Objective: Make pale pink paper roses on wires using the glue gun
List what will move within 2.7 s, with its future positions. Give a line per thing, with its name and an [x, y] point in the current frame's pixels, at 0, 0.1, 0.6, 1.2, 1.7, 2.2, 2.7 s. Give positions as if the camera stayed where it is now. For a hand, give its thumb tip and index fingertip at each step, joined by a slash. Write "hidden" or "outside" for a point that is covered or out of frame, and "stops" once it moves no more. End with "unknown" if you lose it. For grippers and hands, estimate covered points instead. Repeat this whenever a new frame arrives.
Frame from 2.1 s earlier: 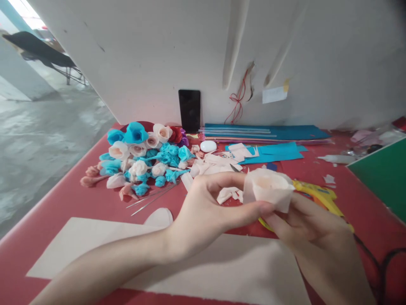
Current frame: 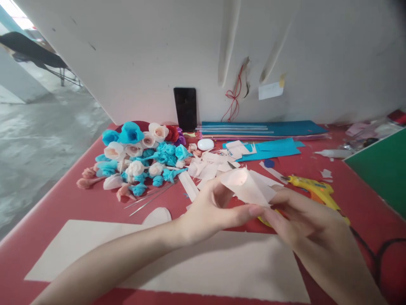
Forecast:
pale pink paper rose on wire: [249, 188] [251, 188] [253, 209] [254, 229] [260, 231] [261, 226] [266, 228]
left hand: [270, 207]/[267, 200] [272, 213]/[267, 200] [265, 229]/[280, 193] [261, 232]/[271, 234] [261, 232]/[265, 240] [261, 229]/[269, 236] [264, 235]/[271, 238]
right hand: [264, 207]/[266, 222] [265, 208]/[266, 222] [275, 225]/[285, 236] [282, 232]/[284, 238] [279, 249]/[273, 235] [272, 225]/[266, 228] [271, 237]/[267, 249]

